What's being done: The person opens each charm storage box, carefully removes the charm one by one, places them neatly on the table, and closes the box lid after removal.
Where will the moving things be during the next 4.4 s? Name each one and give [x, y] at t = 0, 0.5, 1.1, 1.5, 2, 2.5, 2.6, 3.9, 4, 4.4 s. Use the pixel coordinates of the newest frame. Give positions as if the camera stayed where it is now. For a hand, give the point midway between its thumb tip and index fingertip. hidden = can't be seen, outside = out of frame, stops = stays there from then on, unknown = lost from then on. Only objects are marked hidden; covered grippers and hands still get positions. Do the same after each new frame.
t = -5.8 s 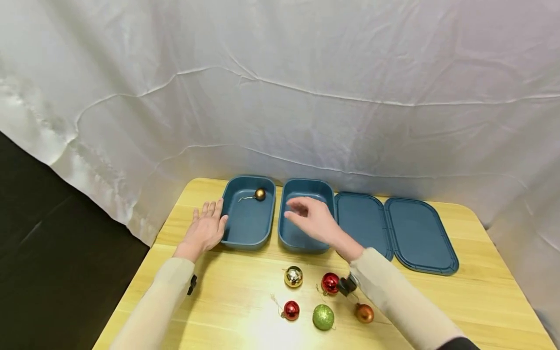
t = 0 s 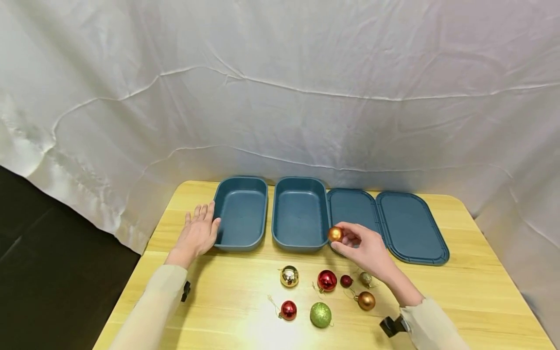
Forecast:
copper ball ornament: [335, 234] [358, 253] [377, 281] [382, 292] [378, 298] [378, 311] stops
right hand: [335, 237] [357, 253] [377, 281] [382, 293] [378, 299] [377, 311] [377, 311] [385, 306] [387, 303] [394, 284]

